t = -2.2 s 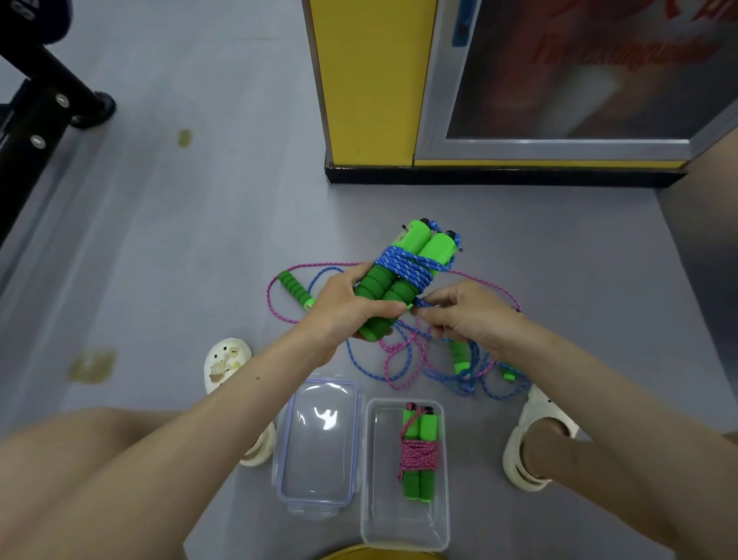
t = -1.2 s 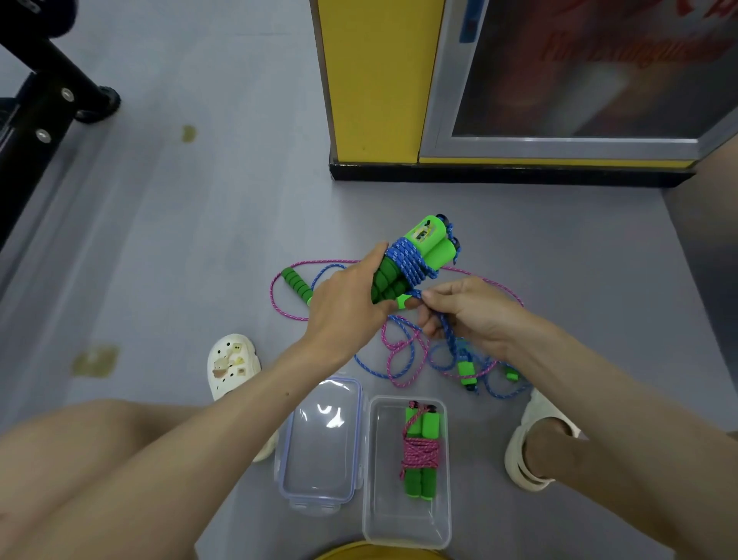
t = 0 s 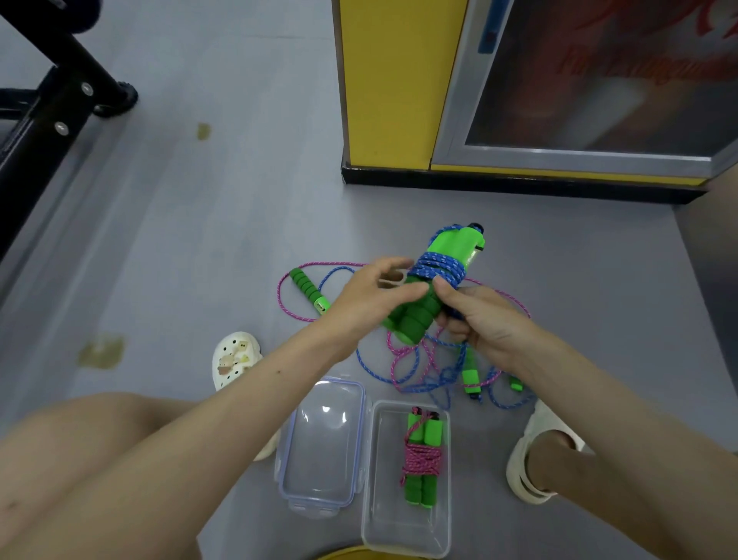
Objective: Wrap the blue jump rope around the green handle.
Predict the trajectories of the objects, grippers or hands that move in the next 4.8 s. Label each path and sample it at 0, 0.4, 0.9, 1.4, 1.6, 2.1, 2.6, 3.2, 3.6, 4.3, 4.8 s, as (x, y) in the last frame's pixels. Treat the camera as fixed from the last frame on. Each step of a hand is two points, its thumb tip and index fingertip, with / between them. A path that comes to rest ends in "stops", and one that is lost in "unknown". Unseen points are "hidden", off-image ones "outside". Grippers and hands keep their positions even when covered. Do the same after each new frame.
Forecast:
blue jump rope with green handles: (437, 272) (422, 267) (417, 263) (411, 263) (421, 268) (437, 270) (453, 266) (428, 263) (428, 273) (403, 267) (409, 265)
left hand: (428, 283)/(422, 256) (431, 302)/(420, 282) (419, 304)/(408, 267) (407, 295)/(392, 247) (409, 300)/(398, 248) (399, 317)/(418, 249) (434, 327)/(440, 260) (431, 310)/(415, 271) (436, 323)/(428, 285) (404, 302)/(385, 260) (401, 292)/(388, 246)
right hand: (429, 277)/(431, 308) (423, 281)/(429, 314) (431, 302)/(424, 312) (418, 301)/(413, 323) (422, 296)/(410, 320) (433, 294)/(432, 321) (440, 269)/(445, 296) (427, 271)/(423, 299) (421, 282)/(424, 316) (415, 310)/(413, 316) (419, 294)/(413, 323)

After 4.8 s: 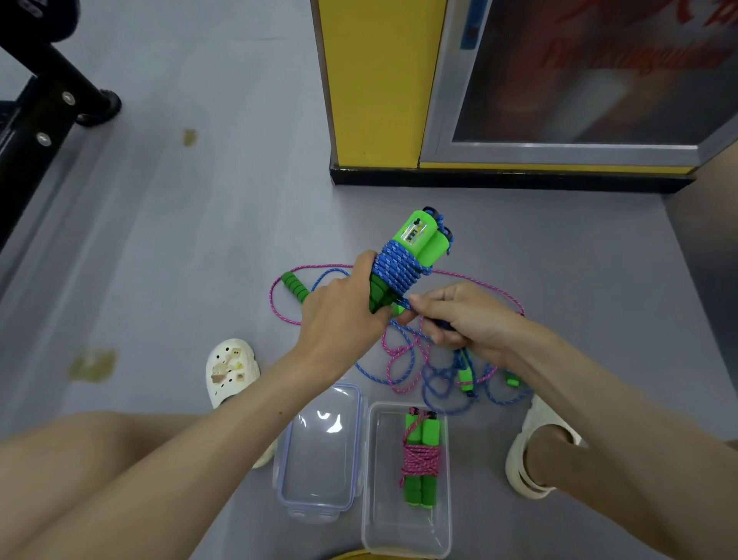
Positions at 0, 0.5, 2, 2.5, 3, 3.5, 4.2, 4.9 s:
blue jump rope with green handles: (397, 267) (414, 275) (410, 276) (407, 274) (414, 269) (432, 265) (402, 279) (402, 287)
left hand: (390, 294)/(374, 248) (393, 334)/(406, 265) (421, 317)/(388, 264) (402, 313)/(389, 265) (382, 306)/(388, 274) (414, 348)/(411, 261) (417, 326)/(397, 280) (396, 309)/(376, 273)
right hand: (408, 296)/(402, 325) (405, 299)/(407, 335) (408, 311)/(413, 336) (408, 311)/(402, 332) (408, 297)/(398, 322) (407, 268)/(420, 314) (404, 299)/(428, 336) (419, 312)/(425, 339)

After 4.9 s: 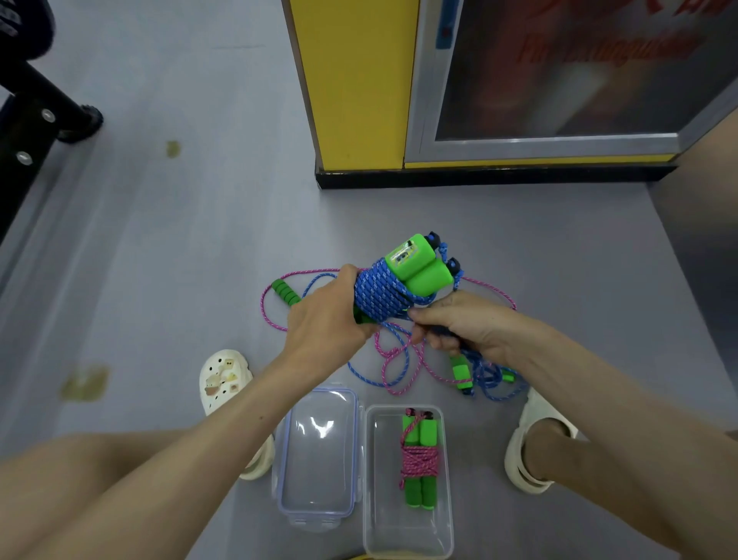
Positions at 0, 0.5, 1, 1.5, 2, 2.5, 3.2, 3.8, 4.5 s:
blue jump rope with green handles: (386, 290) (387, 286) (408, 299) (387, 328) (373, 307) (347, 297) (347, 298) (328, 274) (336, 288)
left hand: (381, 313)/(360, 277) (333, 299)/(354, 275) (424, 326)/(395, 275) (397, 307)/(400, 314) (384, 284)/(380, 288) (356, 271)/(352, 281) (357, 273)/(352, 280) (334, 251)/(340, 265) (341, 263)/(336, 272)
right hand: (405, 315)/(412, 341) (399, 271)/(392, 306) (405, 281)/(432, 299) (389, 310)/(410, 328) (409, 315)/(412, 323) (436, 310)/(437, 303) (474, 265)/(475, 246) (449, 317)/(441, 306) (486, 305)/(484, 307)

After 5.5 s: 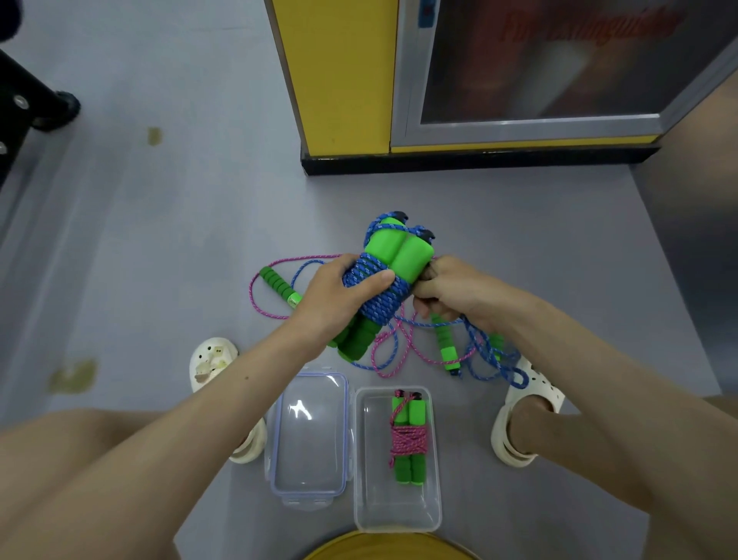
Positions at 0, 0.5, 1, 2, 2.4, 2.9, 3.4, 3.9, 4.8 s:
blue jump rope with green handles: (377, 289) (376, 269) (397, 281) (382, 273) (380, 273) (367, 275) (364, 285) (363, 286) (373, 291)
left hand: (390, 270)/(383, 267) (391, 275)/(363, 253) (413, 302)/(382, 230) (391, 302)/(368, 244) (401, 310)/(376, 244) (382, 279)/(360, 245) (394, 307)/(353, 248) (390, 301)/(365, 261) (397, 312)/(373, 273)
right hand: (410, 291)/(410, 304) (403, 281)/(396, 304) (394, 252)/(403, 289) (406, 280)/(406, 289) (399, 272)/(415, 270) (399, 272)/(383, 264) (387, 288)/(376, 285) (380, 287)/(375, 278) (387, 290)/(392, 283)

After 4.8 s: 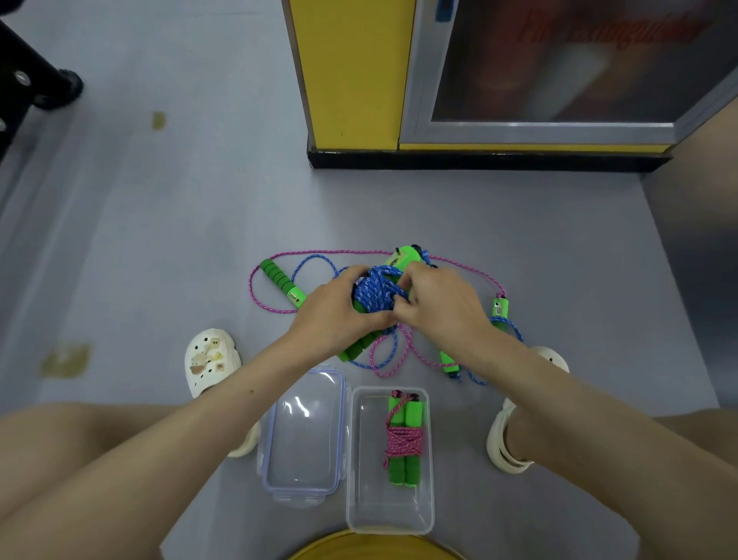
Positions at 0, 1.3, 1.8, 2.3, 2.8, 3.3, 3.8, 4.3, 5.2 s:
blue jump rope with green handles: (378, 291) (381, 289) (389, 282) (385, 277) (384, 294) (388, 302) (385, 298) (384, 295) (397, 287)
left hand: (402, 313)/(378, 272) (404, 307)/(376, 269) (408, 301)/(385, 258) (409, 294)/(378, 254) (402, 310)/(379, 272) (409, 326)/(385, 278) (403, 318)/(378, 272) (403, 316)/(377, 266) (414, 310)/(391, 263)
right hand: (393, 290)/(398, 283) (392, 276)/(402, 280) (419, 315)/(424, 294) (407, 271)/(405, 258) (424, 298)/(426, 281) (403, 287)/(409, 272) (402, 288)/(410, 285) (399, 285)/(403, 283) (434, 270)/(438, 282)

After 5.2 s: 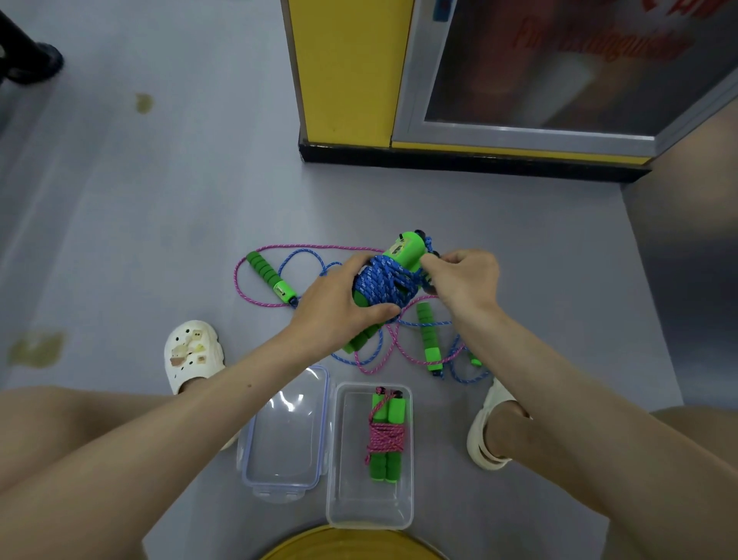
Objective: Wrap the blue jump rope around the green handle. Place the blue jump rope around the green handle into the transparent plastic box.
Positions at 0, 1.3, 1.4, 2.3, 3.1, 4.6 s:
blue jump rope with green handles: (386, 283) (384, 325) (381, 328) (370, 459) (357, 459) (355, 440)
left hand: (402, 306)/(381, 258) (401, 339)/(379, 309) (396, 334)/(375, 318) (361, 469)/(352, 467) (345, 444)/(356, 407) (365, 458)/(365, 409)
right hand: (424, 268)/(427, 280) (413, 280)/(429, 286) (432, 285)/(438, 295) (364, 450)/(366, 448) (374, 447)/(378, 439) (379, 461)/(377, 419)

